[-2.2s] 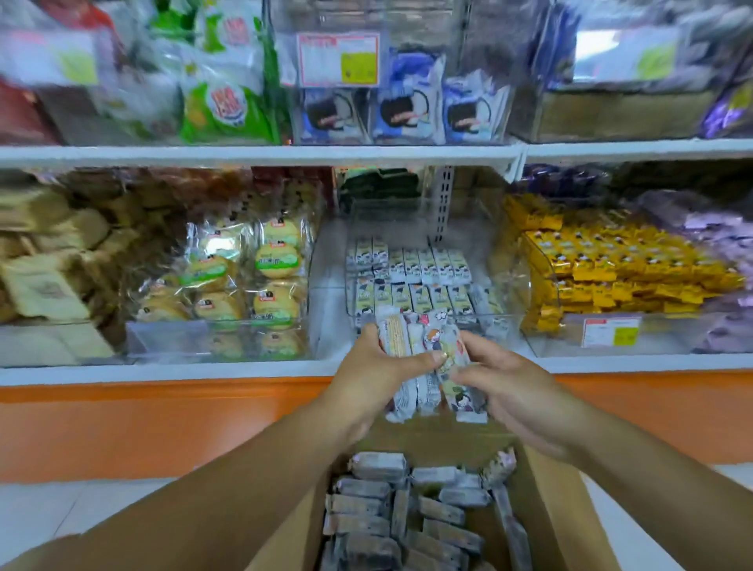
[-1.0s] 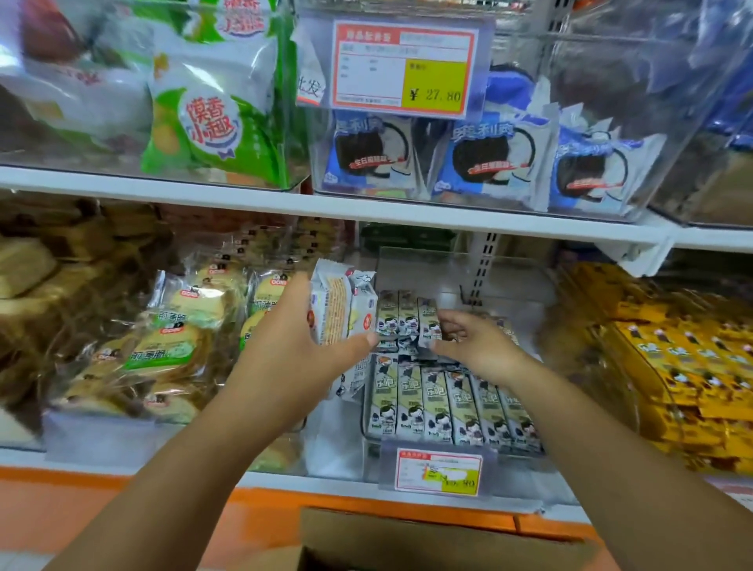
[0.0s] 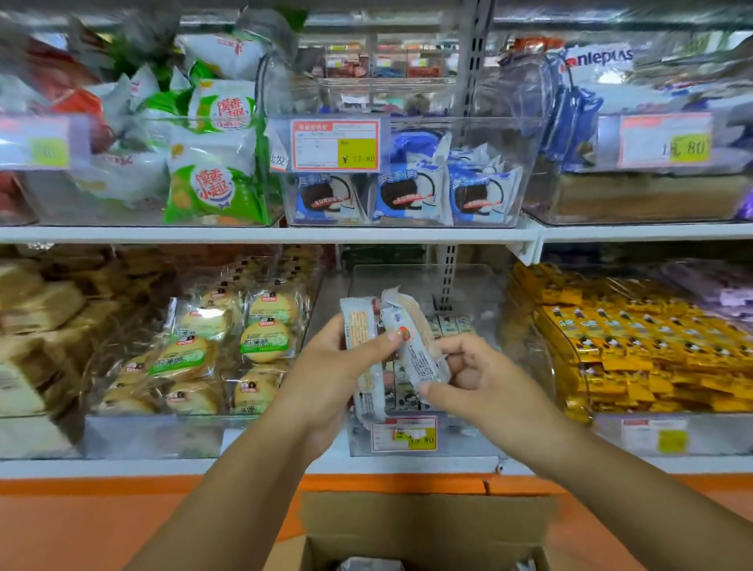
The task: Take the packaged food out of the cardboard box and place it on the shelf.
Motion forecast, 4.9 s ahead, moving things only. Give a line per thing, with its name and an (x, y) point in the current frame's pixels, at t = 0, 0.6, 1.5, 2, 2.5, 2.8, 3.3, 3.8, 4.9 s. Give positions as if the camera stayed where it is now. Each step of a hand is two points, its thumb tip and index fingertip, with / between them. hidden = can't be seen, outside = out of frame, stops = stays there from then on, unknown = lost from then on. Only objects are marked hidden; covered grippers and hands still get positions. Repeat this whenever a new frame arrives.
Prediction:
small white cow-print snack pack: (415, 341) (405, 349) (434, 323) (416, 321) hidden hidden hidden (417, 321) (417, 321)
small white cow-print snack pack: (364, 353) (339, 360) (325, 323) (331, 329) (369, 346) (409, 356) (410, 355) (449, 320) (436, 321)
left hand: (402, 339)/(394, 316) (379, 335)/(376, 325) (366, 313)/(350, 308) (338, 306)/(340, 279) (386, 337)/(361, 320) (401, 341)/(389, 306) (390, 341)/(385, 312) (353, 347)/(339, 310) (358, 570)/(352, 526)
right hand: (413, 384)/(415, 354) (431, 359)/(416, 347) (445, 327)/(437, 309) (415, 336)/(413, 316) (377, 354)/(382, 331) (420, 383)/(422, 358) (418, 402)/(412, 345) (452, 325)/(454, 306) (461, 557)/(448, 533)

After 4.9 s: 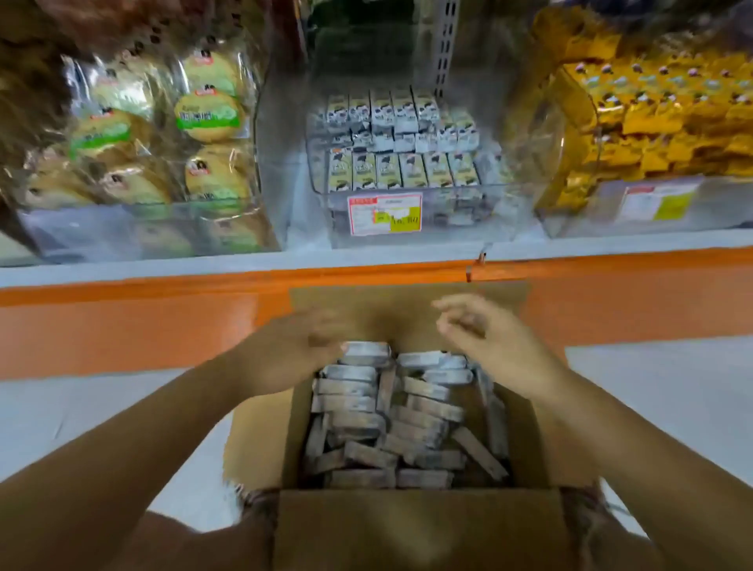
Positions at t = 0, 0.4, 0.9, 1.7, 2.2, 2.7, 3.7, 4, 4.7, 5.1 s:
small white cow-print snack pack: hidden hidden (435, 462) (452, 404) (451, 357) (464, 190) (447, 101) stops
small white cow-print snack pack: hidden hidden hidden (417, 416) (408, 339) (395, 173) (322, 102) (328, 103) (435, 143) (436, 157)
small white cow-print snack pack: hidden hidden (372, 424) (385, 398) (380, 345) (356, 183) (283, 93) (286, 93) (362, 153) (353, 157)
left hand: (346, 339)/(339, 311) (371, 446)/(372, 419) (365, 439)/(366, 407) (395, 416)/(383, 403) (419, 342)/(416, 327) (428, 154)/(410, 137) (345, 94)/(321, 66) (342, 85)/(324, 64) (411, 122)/(405, 116) (402, 122)/(395, 120)
right hand: (440, 324)/(428, 307) (438, 454)/(432, 433) (427, 477)/(431, 449) (428, 429)/(446, 390) (419, 382)/(429, 330) (440, 221)/(442, 141) (443, 106)/(454, 89) (447, 114)/(451, 87) (448, 176)/(451, 132) (453, 170)/(452, 146)

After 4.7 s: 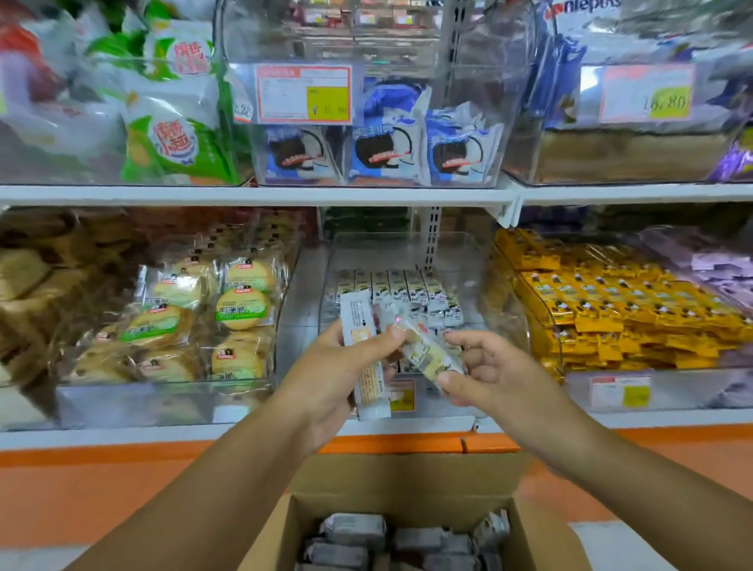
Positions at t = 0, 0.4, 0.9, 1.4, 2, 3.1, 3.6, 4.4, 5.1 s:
small white cow-print snack pack: (424, 346) (425, 354) (424, 316) (454, 287) stops
small white cow-print snack pack: (365, 353) (357, 353) (338, 305) (328, 300) (330, 302) (393, 340) (375, 321) (343, 346) (342, 337)
left hand: (404, 339)/(399, 320) (397, 331)/(391, 322) (376, 300)/(360, 296) (348, 306)/(344, 303) (343, 307)/(349, 292) (374, 324)/(377, 296) (342, 325)/(343, 289) (342, 369)/(340, 308) (328, 433)/(321, 382)
right hand: (435, 374)/(436, 336) (440, 367)/(438, 343) (439, 341)/(434, 308) (456, 293)/(455, 280) (456, 305)/(457, 281) (390, 388)/(394, 325) (399, 324)/(378, 291) (343, 317)/(341, 312) (379, 336)/(370, 317)

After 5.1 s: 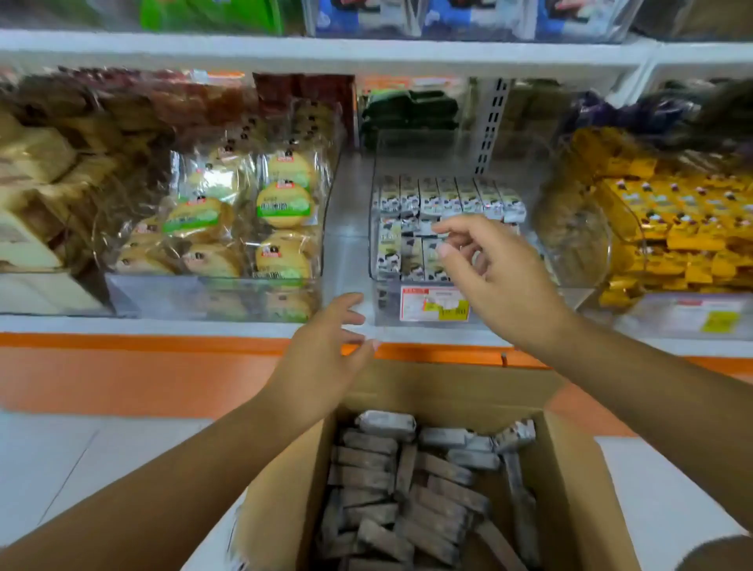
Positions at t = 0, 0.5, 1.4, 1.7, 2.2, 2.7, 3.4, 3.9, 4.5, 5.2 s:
small white cow-print snack pack: hidden (456, 500) (451, 500) (462, 474) (490, 433) (489, 310) (446, 222) (418, 255) (413, 245) hidden
small white cow-print snack pack: hidden (441, 512) (436, 510) (439, 474) (443, 442) (445, 289) (370, 216) (345, 216) (355, 220) (420, 223)
small white cow-print snack pack: hidden hidden (378, 517) (397, 508) (412, 446) (400, 301) (334, 234) (311, 222) (320, 233) (377, 247)
left hand: (377, 342)/(369, 292) (395, 537)/(398, 500) (383, 558)/(373, 556) (412, 505)/(408, 502) (456, 448)/(442, 419) (472, 292)/(449, 257) (386, 205)/(366, 188) (359, 206)/(338, 192) (368, 214)/(353, 198) (423, 227)/(416, 210)
right hand: (442, 243)/(431, 222) (479, 532)/(476, 502) (445, 534)/(454, 495) (442, 505)/(451, 481) (459, 468)/(478, 438) (501, 328)/(495, 272) (456, 241)/(459, 203) (413, 264)/(416, 238) (404, 259)/(389, 230) (434, 252)/(418, 225)

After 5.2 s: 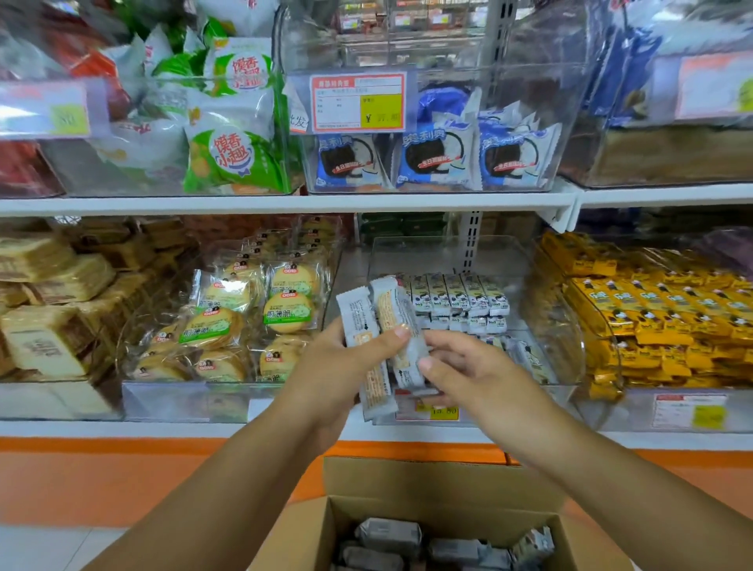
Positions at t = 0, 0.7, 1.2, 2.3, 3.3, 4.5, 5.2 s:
small white cow-print snack pack: (401, 332) (428, 355) (441, 342) hidden (429, 343) stops
small white cow-print snack pack: (366, 351) (368, 359) (352, 351) (438, 371) (478, 336) (453, 342) (453, 342)
left hand: (406, 333)/(400, 316) (411, 342)/(404, 330) (361, 348)/(372, 322) (423, 343)/(420, 322) (381, 326)/(359, 278) outside/(394, 560) outside
right hand: (415, 356)/(400, 333) (426, 388)/(430, 341) (438, 348)/(454, 336) (458, 399)/(449, 368) (484, 313)/(487, 299) outside/(472, 564) outside

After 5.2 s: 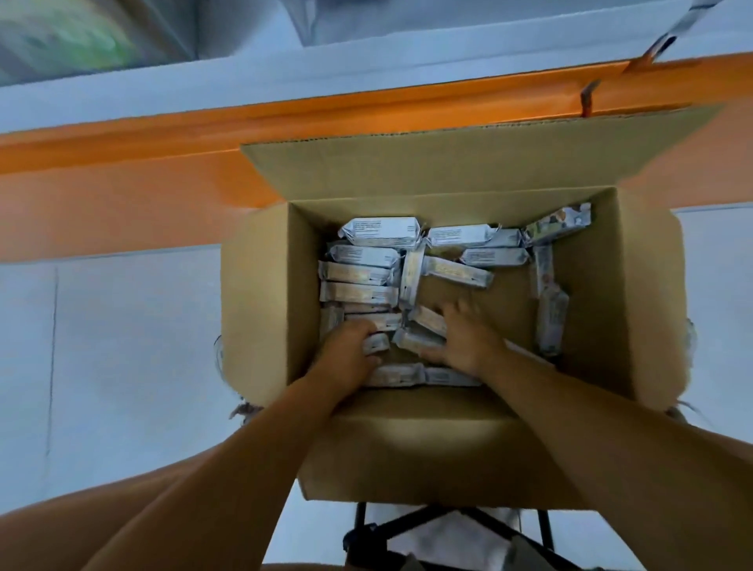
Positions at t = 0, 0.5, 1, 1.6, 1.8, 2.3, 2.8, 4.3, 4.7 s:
small white cow-print snack pack: (431, 321) (436, 335) (455, 330) (466, 318) (497, 335) hidden hidden hidden hidden
small white cow-print snack pack: (418, 343) (425, 355) (438, 348) (434, 339) (435, 342) hidden hidden hidden hidden
small white cow-print snack pack: (373, 344) (378, 357) (379, 357) (402, 323) (393, 329) hidden hidden hidden hidden
left hand: (378, 359)/(374, 328) (371, 348)/(376, 347) (374, 355)/(379, 340) (461, 305)/(445, 289) (456, 306)/(462, 288) unknown
right hand: (416, 348)/(438, 307) (435, 363)/(443, 328) (447, 361)/(456, 334) (430, 322)/(451, 301) (477, 301)/(470, 297) unknown

